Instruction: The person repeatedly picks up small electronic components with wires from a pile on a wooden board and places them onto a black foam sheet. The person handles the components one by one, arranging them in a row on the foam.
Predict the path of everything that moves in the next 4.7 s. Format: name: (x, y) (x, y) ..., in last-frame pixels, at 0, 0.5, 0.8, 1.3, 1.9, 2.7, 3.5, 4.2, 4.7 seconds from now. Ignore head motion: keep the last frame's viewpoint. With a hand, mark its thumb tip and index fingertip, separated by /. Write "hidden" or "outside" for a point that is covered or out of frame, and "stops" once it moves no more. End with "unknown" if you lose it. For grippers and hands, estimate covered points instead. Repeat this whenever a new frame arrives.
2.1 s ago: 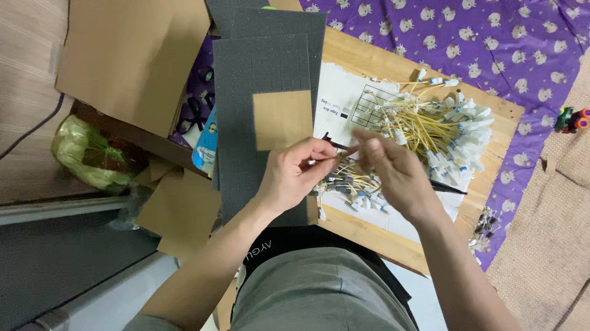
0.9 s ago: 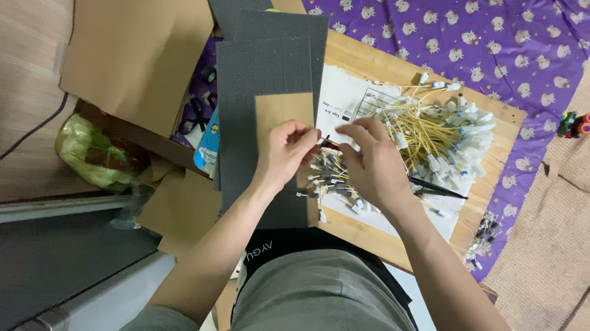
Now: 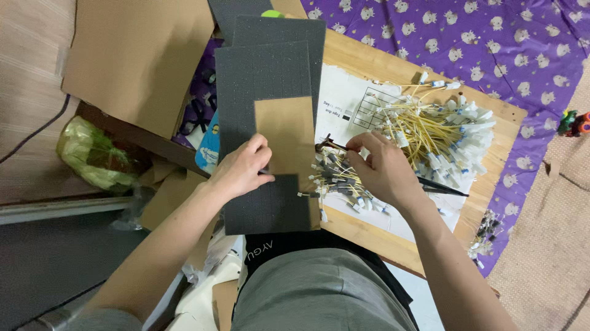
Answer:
yellow wire with white connectors: (348, 150) (346, 150) (347, 151) (353, 151) (347, 159) (349, 176) hidden hidden hidden
yellow wire with white connectors: hidden hidden hidden hidden hidden hidden (420, 110) (357, 139) (342, 146)
small gray foam strip: (265, 169) (335, 153) (339, 152) (341, 147) (336, 155) hidden hidden hidden hidden
small gray foam strip: hidden hidden hidden hidden hidden hidden (251, 110) (250, 108) (262, 100)
left hand: (271, 179)/(260, 163) (329, 160)/(323, 156) (331, 158)/(325, 155) (317, 149)/(337, 164) (324, 152)/(330, 132) (334, 172)/(339, 166) (248, 131)/(253, 118) (247, 122)/(248, 106) (262, 112)/(254, 101)
right hand: (350, 156)/(351, 148) (351, 157)/(351, 147) (351, 156)/(350, 147) (359, 152)/(359, 146) (352, 167)/(354, 161) (410, 138)/(420, 135) (417, 110)/(411, 106) (357, 143)/(357, 138) (342, 151)/(341, 142)

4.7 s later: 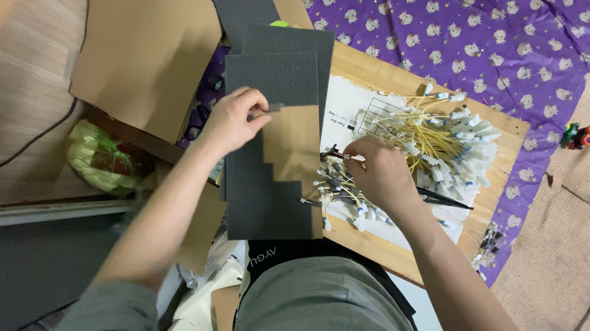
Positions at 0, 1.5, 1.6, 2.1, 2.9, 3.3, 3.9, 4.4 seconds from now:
yellow wire with white connectors: (348, 157) (354, 167) (354, 168) (355, 173) hidden hidden hidden hidden
small gray foam strip: (269, 109) (344, 167) (346, 173) (346, 169) hidden hidden hidden hidden
small gray foam strip: hidden hidden hidden hidden (251, 118) (248, 119) (245, 119) (320, 158)
left hand: (269, 121)/(262, 110) (324, 145)/(347, 158) (339, 167)/(347, 157) (327, 156)/(338, 136) (335, 152)/(337, 148) (279, 124)/(280, 119) (246, 133)/(235, 118) (315, 168)/(311, 165)
right hand: (348, 161)/(347, 152) (357, 174)/(361, 168) (359, 171)/(361, 166) (357, 175)/(361, 172) (349, 166)/(343, 140) (357, 163)/(360, 157) stops

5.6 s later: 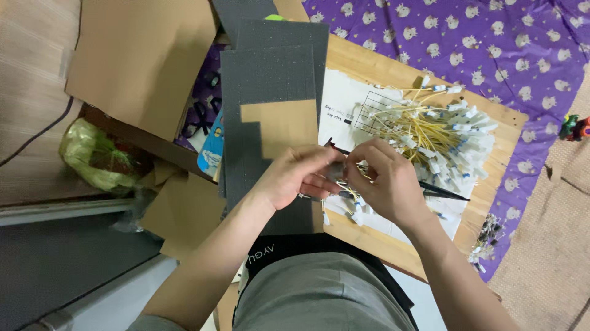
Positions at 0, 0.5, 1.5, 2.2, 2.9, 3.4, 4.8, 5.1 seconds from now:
yellow wire with white connectors: hidden hidden (410, 129) (375, 150) (349, 149) (350, 153) (352, 162) (352, 158)
small gray foam strip: hidden hidden (235, 115) (234, 118) (275, 118) (340, 158) (343, 145) (343, 148)
left hand: (324, 150)/(342, 157) (319, 149)/(331, 136) (288, 142)/(288, 135) (233, 131)/(237, 114) (272, 131)/(265, 125) (335, 161)/(336, 166) (316, 153)/(336, 170) (311, 129)/(339, 147)
right hand: (350, 168)/(353, 163) (355, 172)/(358, 167) (415, 131)/(418, 127) (378, 157)/(382, 157) (350, 160)/(356, 153) (352, 162)/(357, 151) (364, 153)/(362, 137) (360, 164)/(363, 159)

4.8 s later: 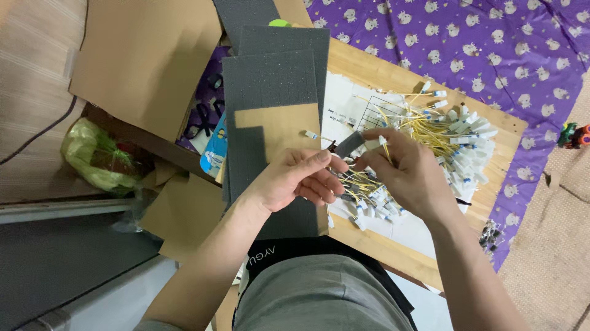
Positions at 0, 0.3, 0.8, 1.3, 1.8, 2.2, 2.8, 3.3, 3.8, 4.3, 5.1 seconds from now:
yellow wire with white connectors: (356, 162) (356, 159) (354, 162) (352, 162) (353, 167) (353, 178) hidden hidden hidden hidden hidden
yellow wire with white connectors: hidden hidden hidden hidden hidden hidden (339, 150) (349, 152) (351, 154) (353, 155) (353, 161)
small gray foam strip: (348, 144) (348, 148) (346, 160) (347, 155) (346, 167) hidden hidden hidden hidden hidden hidden
small gray foam strip: hidden hidden hidden hidden hidden (259, 134) (259, 134) (256, 137) (334, 159) (345, 159) (344, 161)
left hand: (321, 153)/(339, 170) (317, 129)/(343, 147) (340, 171)/(341, 143) (319, 140)/(344, 134) (343, 180)/(345, 134) (347, 176)/(345, 165) (315, 142)/(322, 139) (258, 149)/(252, 134) (328, 165)/(324, 165) (336, 162)/(334, 166) (337, 171)/(336, 143)
right hand: (369, 153)/(366, 138) (364, 165)/(367, 160) (361, 167)/(361, 164) (360, 168)/(361, 160) (359, 172)/(358, 175) (404, 143)/(397, 134) (348, 154)/(343, 145) (353, 162)/(348, 140) (354, 159)/(353, 146) (357, 162)/(358, 151) (359, 167)/(361, 162)

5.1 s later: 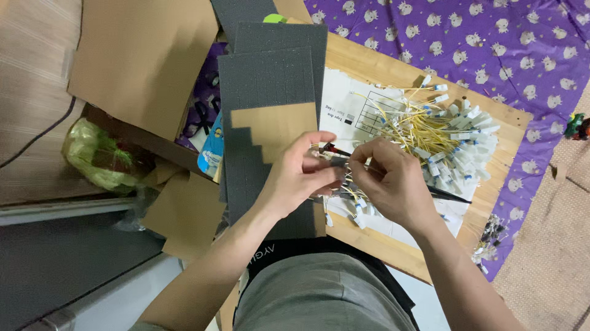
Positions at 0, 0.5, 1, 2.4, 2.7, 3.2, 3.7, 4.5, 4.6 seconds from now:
yellow wire with white connectors: (349, 161) (346, 170) (345, 184) hidden hidden hidden hidden hidden hidden
small gray foam strip: (226, 120) (226, 120) (226, 120) (226, 120) (226, 120) (227, 119) (271, 125) (337, 162) (337, 162)
left hand: (333, 172)/(332, 143) (323, 164)/(330, 134) (321, 166)/(328, 149) (226, 130)/(232, 116) (229, 133)/(229, 118) (231, 133)/(214, 116) (271, 138)/(265, 133) (333, 160)/(320, 162) (333, 160)/(319, 160)
right hand: (355, 167)/(358, 162) (351, 178)/(352, 170) (355, 185)/(356, 181) (357, 160)/(354, 151) (356, 160)/(352, 152) (358, 161)/(352, 152) (348, 156)/(346, 148) (350, 163)/(348, 140) (350, 163)/(348, 141)

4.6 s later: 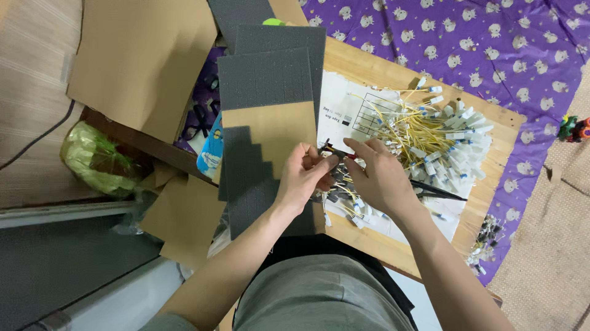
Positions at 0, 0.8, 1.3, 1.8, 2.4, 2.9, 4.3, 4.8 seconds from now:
yellow wire with white connectors: (348, 155) (344, 161) (345, 162) (352, 171) hidden hidden hidden hidden
yellow wire with white connectors: hidden hidden hidden (381, 108) (404, 66) (336, 143) (347, 162) (350, 165)
small gray foam strip: hidden hidden (257, 152) (257, 152) (254, 153) (266, 150) (339, 149) (340, 159)
left hand: (331, 159)/(318, 159) (330, 166)/(339, 148) (320, 156)/(322, 125) (344, 171)/(345, 166) (257, 164)/(257, 145) (268, 156)/(254, 150) (305, 136)/(338, 156) (325, 155)/(330, 136)
right hand: (349, 162)/(346, 140) (349, 166)/(351, 159) (349, 171)/(353, 165) (383, 115)/(381, 107) (396, 65)/(396, 60) (339, 149)/(334, 146) (354, 168)/(355, 161) (357, 172)/(358, 164)

